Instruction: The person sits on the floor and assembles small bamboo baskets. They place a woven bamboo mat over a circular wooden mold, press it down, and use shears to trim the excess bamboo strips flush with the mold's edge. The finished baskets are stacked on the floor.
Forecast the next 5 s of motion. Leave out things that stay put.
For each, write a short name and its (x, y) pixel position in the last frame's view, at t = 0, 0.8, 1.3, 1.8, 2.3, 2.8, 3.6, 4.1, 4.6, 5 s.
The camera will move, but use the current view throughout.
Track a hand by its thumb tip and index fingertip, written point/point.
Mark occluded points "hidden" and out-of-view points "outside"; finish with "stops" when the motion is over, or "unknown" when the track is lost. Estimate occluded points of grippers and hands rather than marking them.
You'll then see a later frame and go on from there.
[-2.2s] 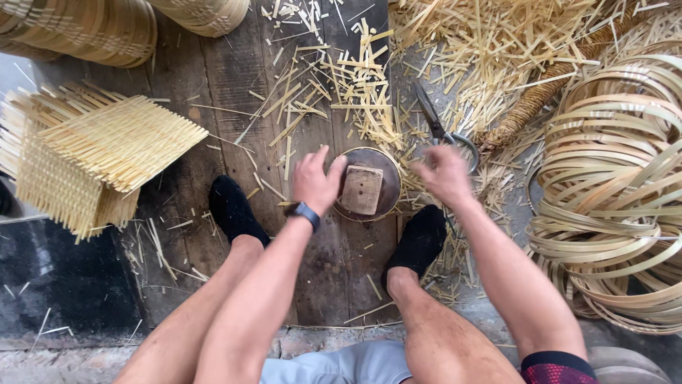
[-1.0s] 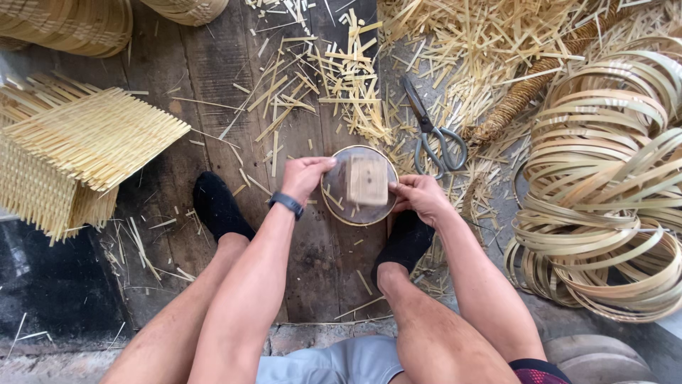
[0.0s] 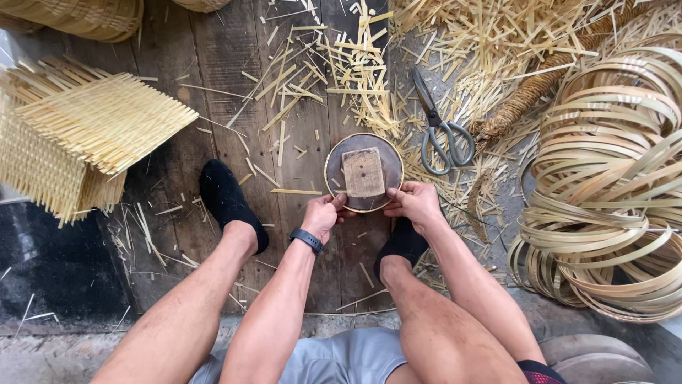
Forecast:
round wooden mold with block handle: (363, 173) (381, 176) (371, 175) (410, 165) (441, 165) (442, 162) (437, 154) (365, 144) (355, 159) (354, 172)
small round woven bamboo basket: (363, 173) (368, 165) (364, 160) (326, 160) (337, 160) (353, 146) outside outside stops
left hand: (344, 194)/(349, 199) (350, 198)/(348, 180) (345, 157)/(346, 153) (279, 161)/(295, 151) (317, 194)/(299, 179) (325, 195)/(341, 178) outside (308, 90)/(303, 110) (323, 156)/(320, 149) outside
right hand: (389, 189)/(388, 194) (371, 194)/(404, 166) (361, 200)/(385, 161) (423, 185)/(422, 149) (457, 180)/(458, 155) (458, 173)/(463, 152) (453, 166)/(461, 147) (394, 163)/(389, 126) (378, 163)/(375, 154) (379, 170)/(394, 162)

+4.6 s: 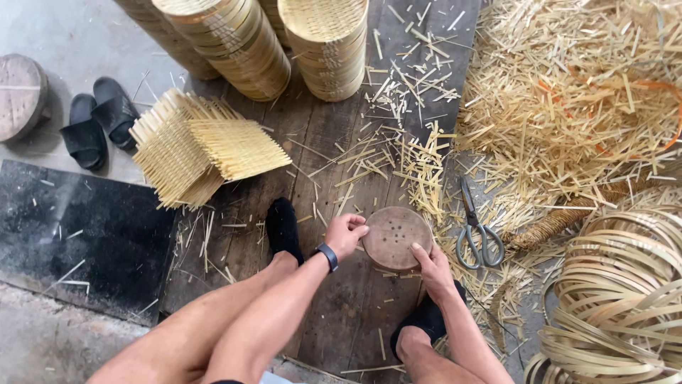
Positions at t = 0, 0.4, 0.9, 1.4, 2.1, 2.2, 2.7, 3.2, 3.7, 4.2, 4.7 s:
round wooden mold with block handle: (396, 239) (395, 249) (406, 258) (406, 258) (406, 258) (406, 258) (409, 258) (392, 236) (393, 233) (386, 225) (381, 218)
small round woven bamboo basket: (322, 14) (322, 14) (342, 14) (340, 10) (341, 19) stops
square woven bamboo mat: (240, 147) (240, 147) (240, 147) (240, 147) (240, 147) (240, 147) (248, 145) (180, 149) (192, 164) (197, 172) (228, 129)
left hand: (367, 229)/(365, 223) (299, 45)/(281, 42) outside/(296, 2) outside/(300, 12) (289, 10)/(292, 42) (298, 46)/(278, 32) (253, 160)/(251, 164) (197, 177)/(194, 177) (225, 215)/(194, 180) (198, 206)/(195, 189) (200, 160)/(203, 166)
right hand: (416, 247)/(412, 240) (415, 254)/(428, 251) (382, 4)/outside (369, 13)/outside (376, 9)/(379, 6) (384, 26)/(392, 12) (436, 272)/(441, 264) (418, 261)/(412, 265) (412, 254)/(406, 257) (406, 245)/(401, 247) (436, 234)/(428, 232)

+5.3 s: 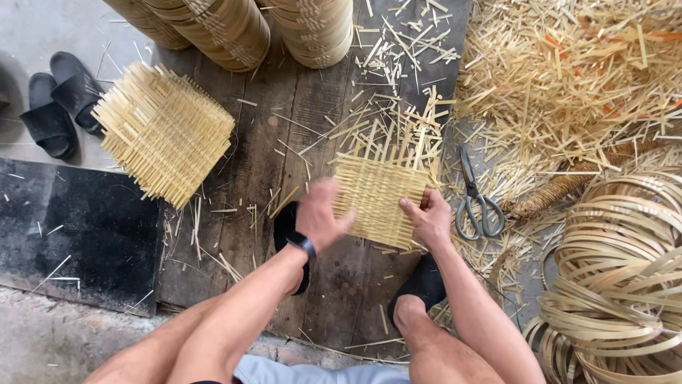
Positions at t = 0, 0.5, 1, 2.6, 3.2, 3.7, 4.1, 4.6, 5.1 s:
thin bamboo rim hoop: hidden hidden hidden hidden outside (517, 237) (467, 255) (438, 318) (430, 299)
left hand: (349, 212)/(338, 187) (344, 195)/(338, 190) (342, 197)/(321, 187) (371, 237)/(371, 240) (401, 258)/(403, 255) (434, 190)/(456, 193) (392, 200)/(417, 206) (419, 178)/(422, 243) (407, 175)/(413, 218)
right hand: (402, 201)/(412, 196) (404, 203)/(414, 189) (406, 200)/(417, 189) outside outside (517, 313)/(515, 299) (509, 236)/(525, 219) (411, 262)/(417, 245) (404, 230)/(418, 221)

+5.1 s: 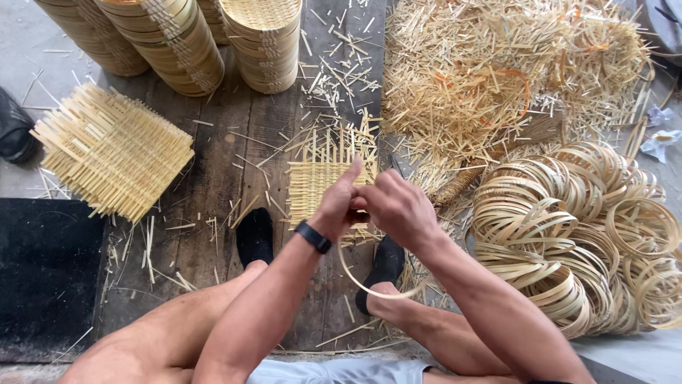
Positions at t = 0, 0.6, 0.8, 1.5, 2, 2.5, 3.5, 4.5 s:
thin bamboo rim hoop: (386, 251) (363, 182) (354, 176) (347, 204) (334, 188) (324, 196) stops
left hand: (354, 159)/(363, 192) (317, 144)/(315, 168) (309, 145)/(308, 168) (325, 158)/(314, 174) (299, 169)/(303, 172) (294, 196)/(290, 187) (293, 196)/(288, 194) (292, 201)/(288, 198)
right hand: (358, 198)/(367, 190) (414, 156)/(392, 170) (411, 159)/(391, 175) (384, 166)/(394, 191) (375, 182)/(371, 182) (353, 191)/(357, 185) stops

